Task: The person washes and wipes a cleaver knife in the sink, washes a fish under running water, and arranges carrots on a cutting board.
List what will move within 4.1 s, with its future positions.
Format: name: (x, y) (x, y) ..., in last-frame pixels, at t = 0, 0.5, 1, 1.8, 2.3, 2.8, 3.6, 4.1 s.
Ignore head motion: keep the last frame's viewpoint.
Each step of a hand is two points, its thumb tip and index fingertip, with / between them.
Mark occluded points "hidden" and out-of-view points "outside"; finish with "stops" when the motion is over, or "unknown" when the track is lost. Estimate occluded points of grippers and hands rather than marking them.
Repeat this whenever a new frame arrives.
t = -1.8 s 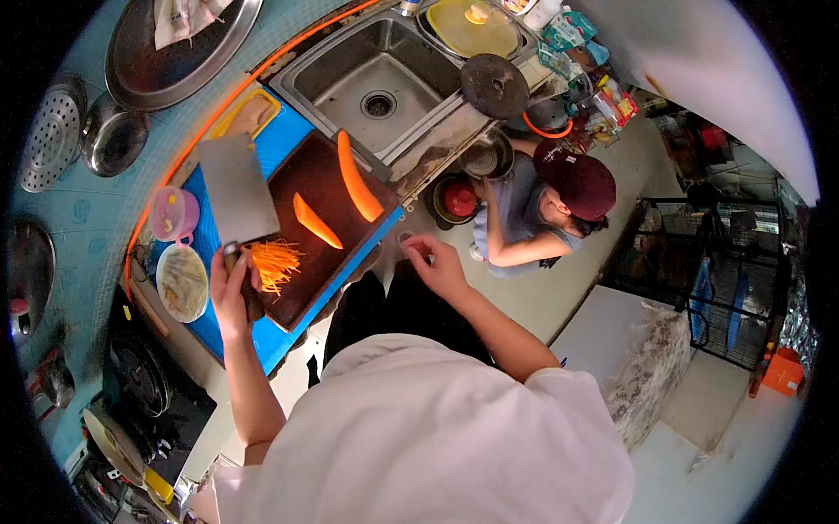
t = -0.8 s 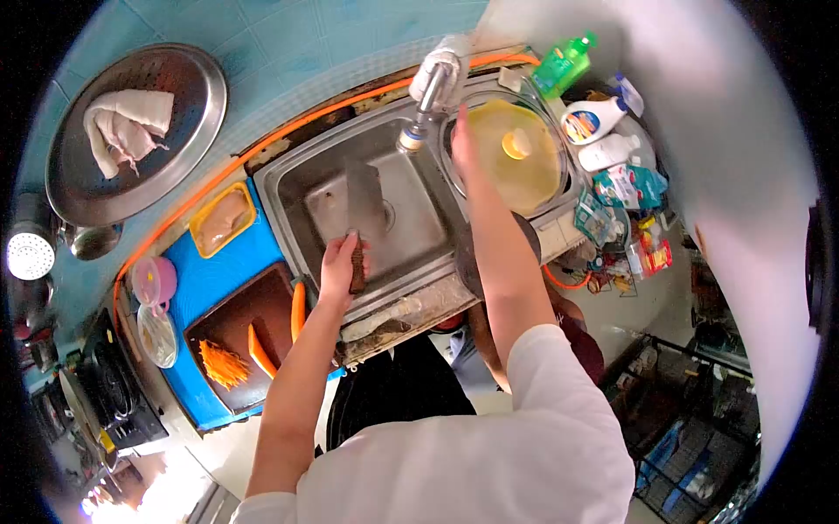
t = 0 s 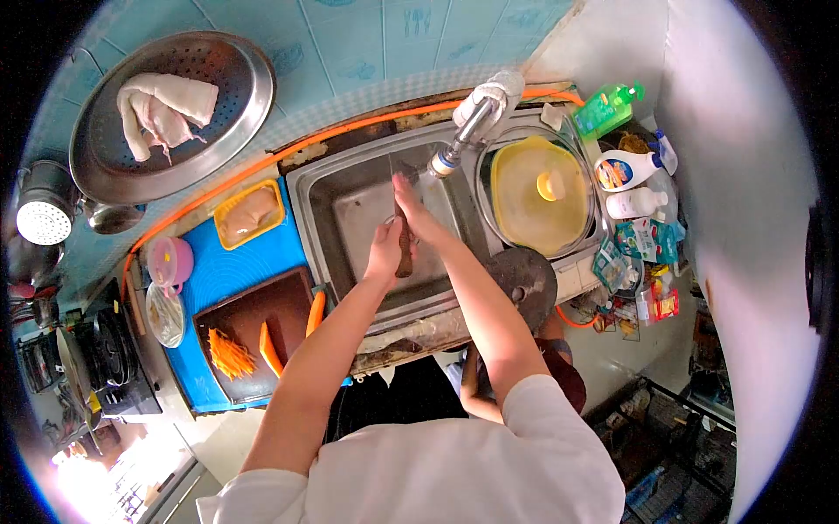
steel cleaver with brown handle: (399, 207) (390, 209) (404, 214) (405, 208) (413, 208) (390, 236) (400, 223) (394, 225)
left hand: (396, 220)/(402, 228) (385, 247)/(374, 231) (388, 241)/(385, 226) (394, 247)/(380, 229) (398, 250)/(384, 235) (366, 249)/(369, 260) (372, 249)/(379, 256) (367, 253)/(376, 260)
right hand: (397, 193)/(396, 175) (441, 204)/(439, 198) (419, 201)/(415, 187) (471, 140)/(483, 127) (479, 132)/(488, 132) (635, 111)/(617, 115) (638, 82)/(629, 89) (639, 84)/(632, 93)

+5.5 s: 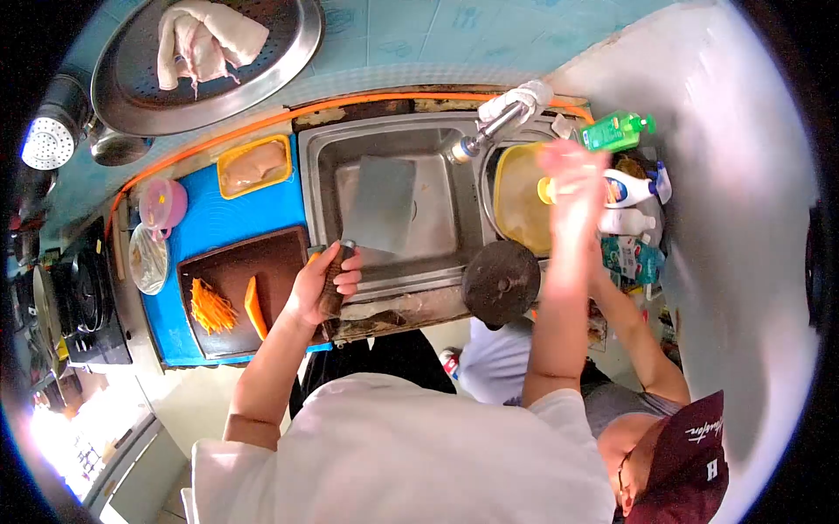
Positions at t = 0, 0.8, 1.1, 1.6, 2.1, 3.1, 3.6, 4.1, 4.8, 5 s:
steel cleaver with brown handle: (374, 216) (330, 249) (317, 254) (311, 260) (316, 269) (326, 244) (313, 252) (323, 291) (336, 296) (326, 296)
left hand: (334, 242)/(353, 250) (278, 274)/(306, 291) (259, 279)/(285, 297) (247, 286)/(272, 305) (253, 288)/(278, 306) (263, 278)/(292, 290) (255, 290)/(275, 293) (283, 318)/(289, 306) (296, 333)/(297, 319) (296, 333)/(296, 315)
right hand: (603, 153)/(563, 141) (371, 329)/(362, 255) (399, 310)/(414, 221) (406, 305)/(408, 216) (389, 308)/(370, 226) (447, 247)/(359, 246) (502, 257)/(425, 234) (320, 316)/(317, 260) (318, 310)/(316, 264) (354, 299)/(366, 258)

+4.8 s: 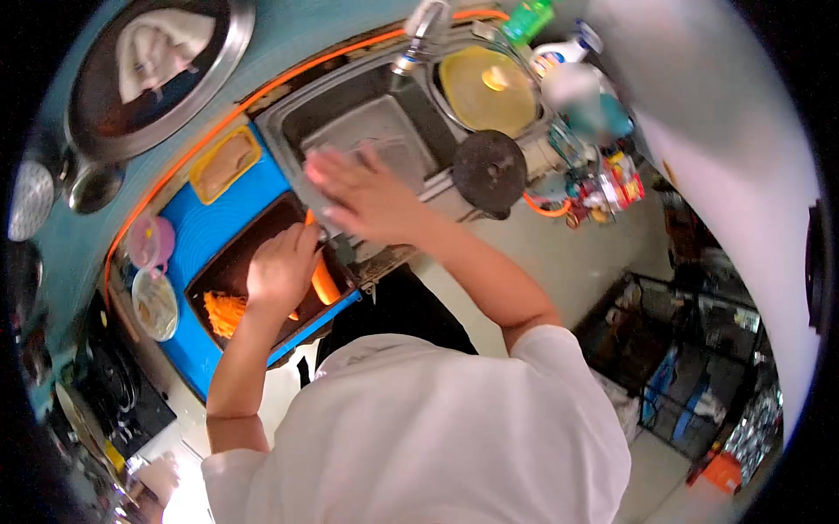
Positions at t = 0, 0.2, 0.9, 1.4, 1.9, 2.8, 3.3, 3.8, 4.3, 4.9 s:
steel cleaver with brown handle: (343, 196) (333, 206) (311, 173) (314, 190) (315, 209) (337, 160) (335, 183) (333, 173) (331, 167) (331, 175)
dark round sharpening stone: (489, 170) (489, 170) (491, 169) (481, 165) (356, 143) (361, 154) stops
left hand: (317, 254)/(314, 233) (318, 258)/(311, 237) (317, 228)/(302, 222) (334, 254)/(315, 252) (341, 271)/(318, 268) (349, 215)/(331, 212) (356, 242)/(336, 241) (353, 232)/(330, 231) stops
right hand: (330, 211)/(315, 165) (360, 194)/(357, 154) (492, 148)/(480, 129) (471, 149)/(452, 135) (339, 142)/(323, 147) (441, 55)/(439, 47) (428, 54)/(428, 55) (412, 60)/(417, 54) (389, 100)/(375, 108) (389, 80)/(395, 59)

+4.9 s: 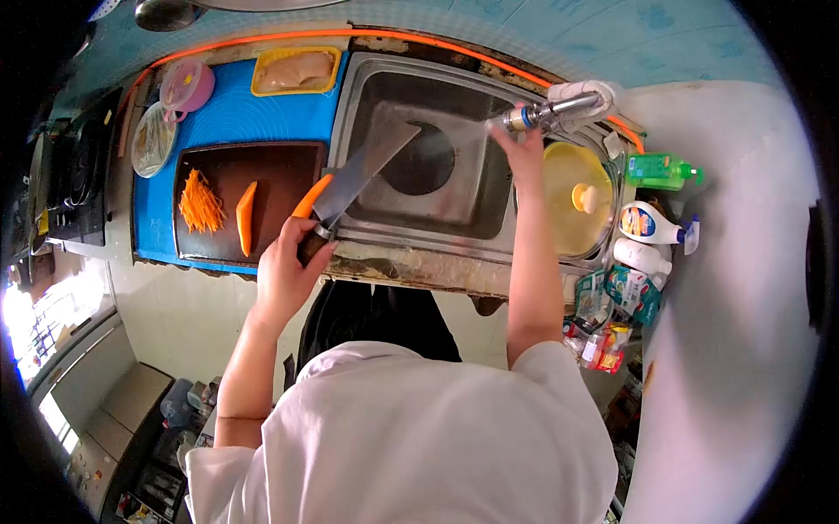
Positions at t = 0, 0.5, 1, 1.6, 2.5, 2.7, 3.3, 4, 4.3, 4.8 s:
right hand: (493, 126)/(517, 112) (509, 114)/(521, 111) (508, 118)/(518, 126) (502, 105)/(515, 118) (501, 114)/(515, 125) (504, 118)/(520, 128) (506, 113)/(522, 119) (503, 116)/(517, 127) (502, 108)/(514, 121) (506, 115)/(524, 124)

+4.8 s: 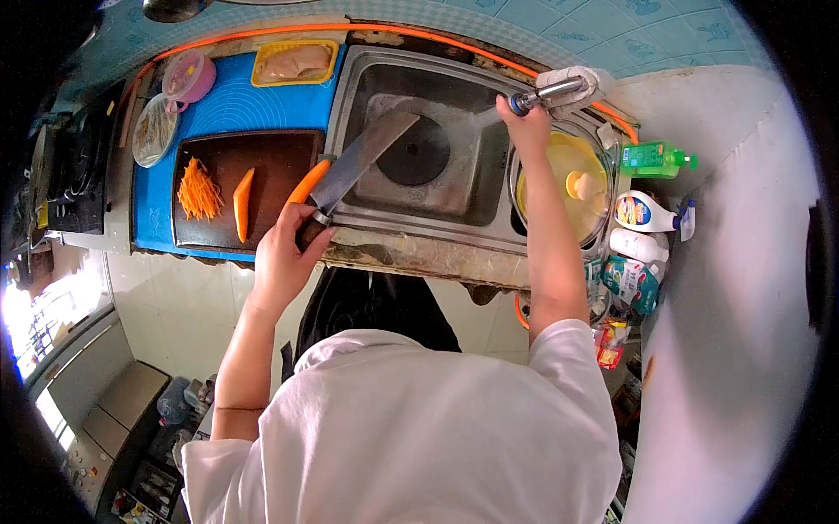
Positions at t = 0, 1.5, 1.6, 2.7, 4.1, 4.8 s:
steel cleaver with brown handle: (355, 165) (345, 149) (341, 146) (317, 157) (354, 139) (376, 145)
left hand: (328, 233)/(310, 218) (316, 210)/(299, 192) (313, 209)/(296, 189) (308, 220)/(289, 203) (330, 203)/(311, 188) (352, 205)/(335, 186)

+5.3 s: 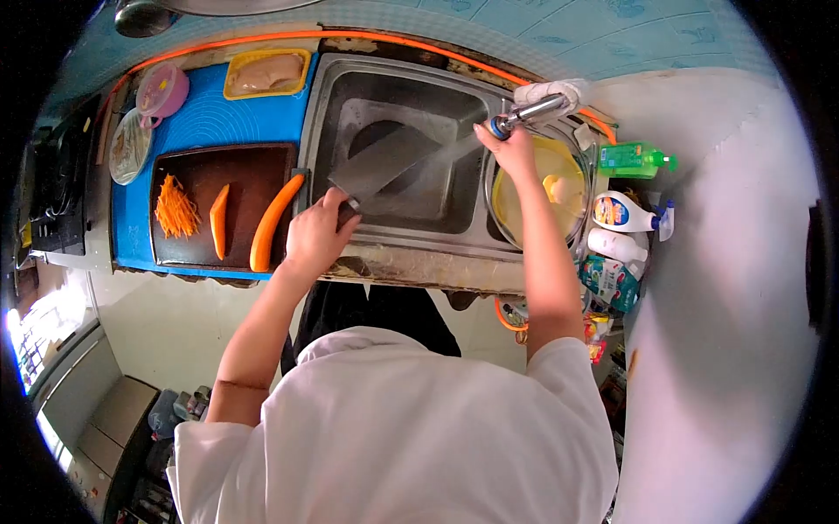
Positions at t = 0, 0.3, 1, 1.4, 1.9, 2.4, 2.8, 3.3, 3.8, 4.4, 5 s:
steel cleaver with brown handle: (376, 166) (353, 162) (345, 159) (346, 162) (340, 172) (424, 185) (451, 194) (440, 230) (465, 247) (484, 256) (529, 289)
dark round sharpening stone: (387, 157) (387, 157) (387, 157) (387, 157) (387, 157) (387, 157) (388, 155) (386, 158) (383, 129) (381, 145) (446, 244)
left hand: (354, 219)/(340, 199) (336, 212)/(320, 195) (327, 211)/(310, 195) (326, 214)/(308, 197) (324, 224)/(303, 210) (407, 240)/(397, 217) (374, 155)/(359, 134) (388, 154)/(382, 116) (398, 113)/(420, 97) (388, 146)/(394, 97) (447, 247)/(443, 199)
right hand: (476, 129)/(491, 131) (475, 115)/(489, 122) (470, 123)/(487, 129) (497, 138)/(511, 125) (523, 107)/(519, 110) (411, 194)/(406, 200) (449, 206)/(451, 210) (430, 253)/(428, 258) (455, 269)/(452, 270) (480, 279)/(479, 286) (523, 312)/(522, 313)

